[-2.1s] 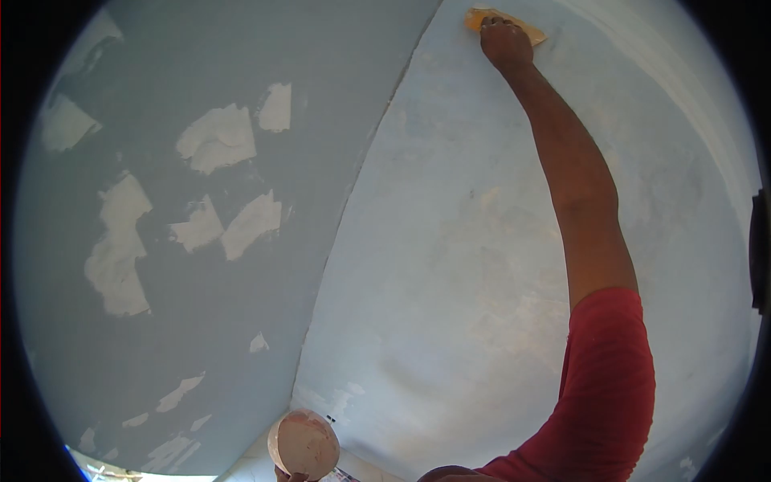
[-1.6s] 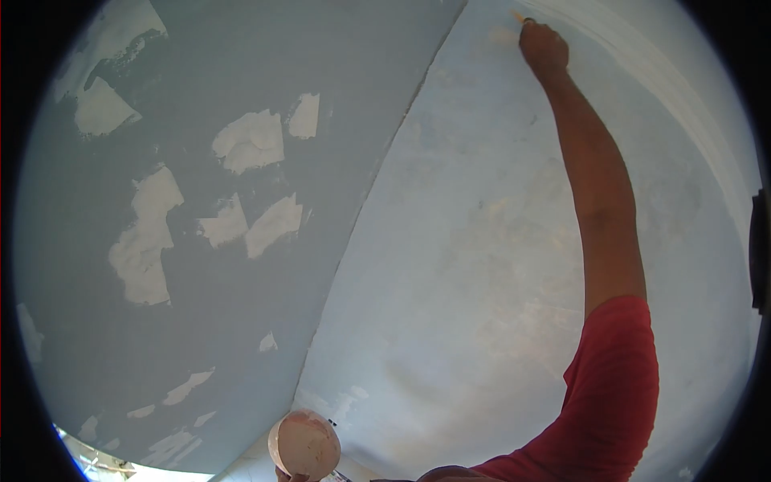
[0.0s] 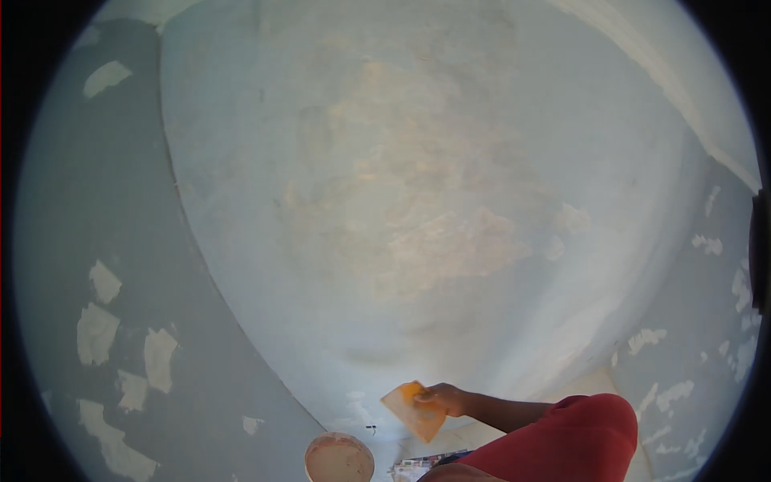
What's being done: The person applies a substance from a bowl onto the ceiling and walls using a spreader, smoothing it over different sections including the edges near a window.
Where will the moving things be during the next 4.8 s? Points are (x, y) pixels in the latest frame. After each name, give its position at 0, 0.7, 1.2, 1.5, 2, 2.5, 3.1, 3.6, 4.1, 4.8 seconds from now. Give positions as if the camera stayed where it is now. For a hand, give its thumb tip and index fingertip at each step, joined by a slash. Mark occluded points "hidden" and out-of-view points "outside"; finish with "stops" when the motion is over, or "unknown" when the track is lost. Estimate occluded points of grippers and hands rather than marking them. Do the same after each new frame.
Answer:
round bowl of putty: (339, 460) (396, 412) (413, 406) (410, 415) (400, 421) (414, 412) (467, 353) (456, 355) (453, 368) (455, 372)
orange plastic spreader: (416, 410) (562, 54) (463, 63) (454, 136) (436, 246) (506, 361) (519, 326) (488, 366) (521, 363) (495, 365)
left hand: outside/(341, 480) (393, 443)/(378, 427) (413, 440)/(397, 417) (415, 446)/(395, 423) (405, 456)/(386, 433) (415, 445)/(399, 425) (466, 381)/(453, 365) (464, 384)/(448, 372) (457, 397)/(438, 381) (461, 400)/(448, 387)
right hand: (417, 397)/(410, 400) (564, 45)/(566, 40) (477, 72)/(470, 60) outside (456, 229)/(447, 229) (508, 356)/(508, 352) (525, 324)/(520, 322) (498, 377)/(490, 364) (531, 368)/(526, 361) (505, 370)/(494, 364)

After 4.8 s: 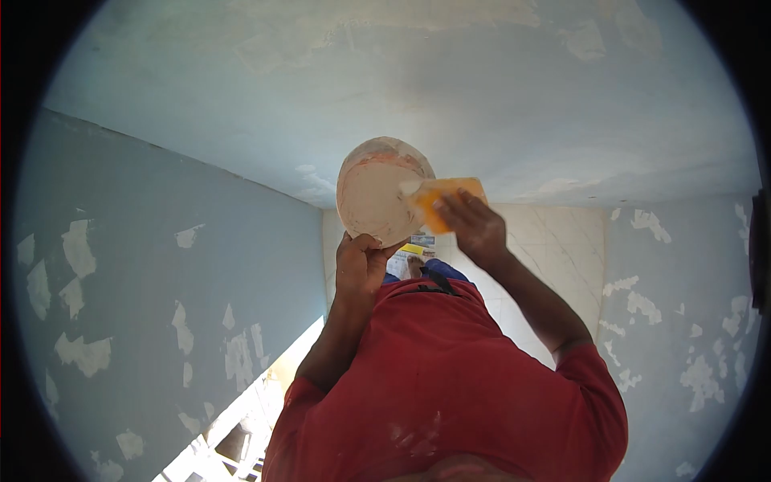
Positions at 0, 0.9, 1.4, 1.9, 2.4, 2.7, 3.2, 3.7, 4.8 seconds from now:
round bowl of putty: (384, 192) (385, 196) (393, 204) (366, 237) (373, 245) (366, 250) (372, 249) (369, 251) (340, 230)
orange plastic spreader: (446, 201) (459, 192) (450, 232) (462, 214) (441, 197) (437, 190) (435, 192) (436, 192) (466, 155)
left hand: (374, 243)/(372, 208) (372, 242)/(362, 204) (377, 247)/(373, 214) (359, 272)/(352, 250) (368, 278)/(359, 259) (365, 282)/(359, 268) (372, 279)/(362, 268) (377, 289)/(366, 283) (340, 256)/(337, 253)
right hand: (460, 216)/(443, 202) (468, 185)/(456, 157) (451, 226)/(437, 213) (469, 204)/(451, 186) (452, 194)/(439, 179) (450, 188)/(438, 176) (449, 188)/(437, 176) (450, 186)/(437, 177) (480, 162)/(482, 150)

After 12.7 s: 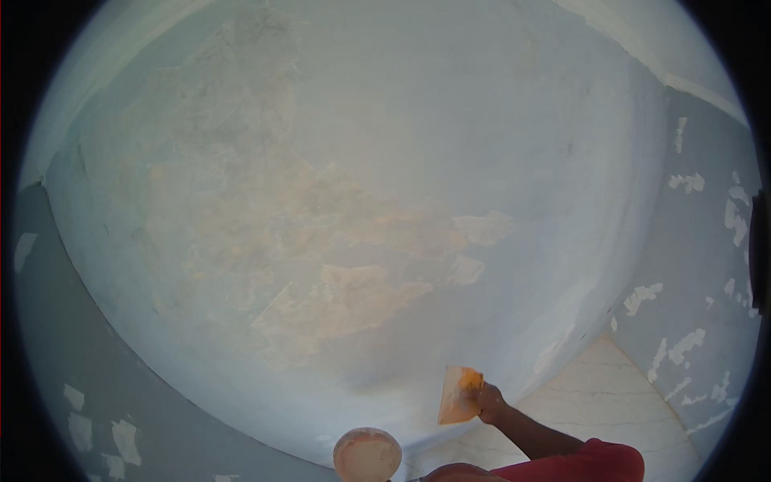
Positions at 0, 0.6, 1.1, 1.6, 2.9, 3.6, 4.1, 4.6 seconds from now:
round bowl of putty: (366, 455) (366, 479) outside outside outside outside outside outside
orange plastic spreader: (459, 394) (425, 442) (406, 448) (399, 459) hidden (96, 64) (89, 96) (356, 470)
right hand: (464, 391)/(462, 382) (433, 438)/(426, 433) (416, 441)/(413, 441) (406, 461)/(405, 457) unknown

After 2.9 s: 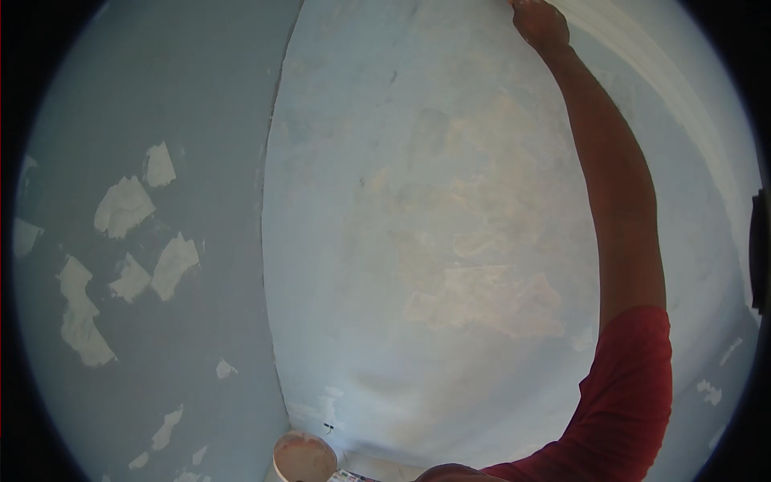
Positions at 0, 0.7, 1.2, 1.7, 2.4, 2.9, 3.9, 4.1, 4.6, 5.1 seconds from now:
round bowl of putty: (304, 458) (306, 447) (309, 438) (287, 475) (292, 472) (292, 467) (314, 472) (306, 464) (289, 470) (271, 468)
orange plastic spreader: (512, 4) (495, 23) (482, 39) (391, 407) (401, 439) (405, 433) (374, 381) (358, 382) (282, 217) (284, 212)

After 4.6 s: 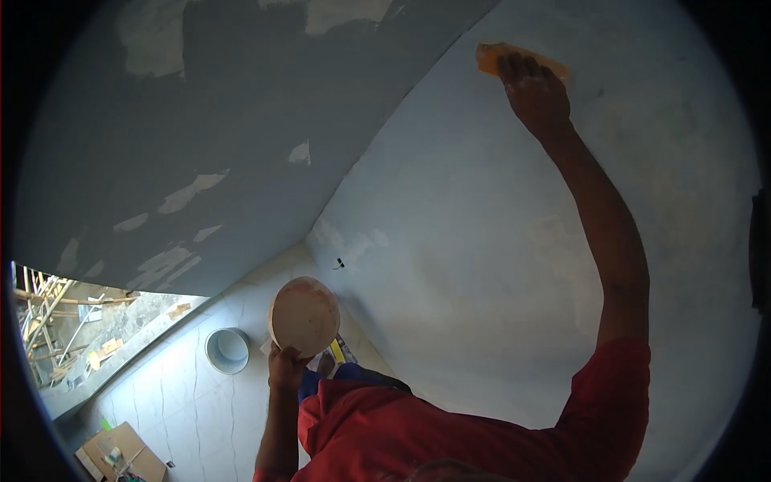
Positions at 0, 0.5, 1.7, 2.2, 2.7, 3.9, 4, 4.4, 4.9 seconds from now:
round bowl of putty: (304, 317) (285, 305) (260, 310) (265, 314) (265, 313) (266, 319) (269, 320) (270, 317) (270, 325)
orange plastic spreader: (518, 60) (502, 57) (489, 55) (477, 79) (471, 97) (500, 33) (494, 38) (462, 148) (418, 349)
left hand: (298, 356)/(291, 330) (277, 339)/(272, 317) (255, 346)/(252, 327) (260, 349)/(255, 328) (259, 349)/(255, 326) (261, 354)/(256, 332) (264, 355)/(258, 333) (265, 352)/(259, 331) (267, 360)/(261, 340)
right hand: (512, 76)/(509, 62) (489, 75)/(490, 65) (486, 67)/(484, 55) (476, 87)/(477, 80) (473, 105)/(470, 98) (500, 42)/(497, 34) (494, 45)/(492, 38) (463, 153)/(463, 151) (426, 349)/(426, 346)

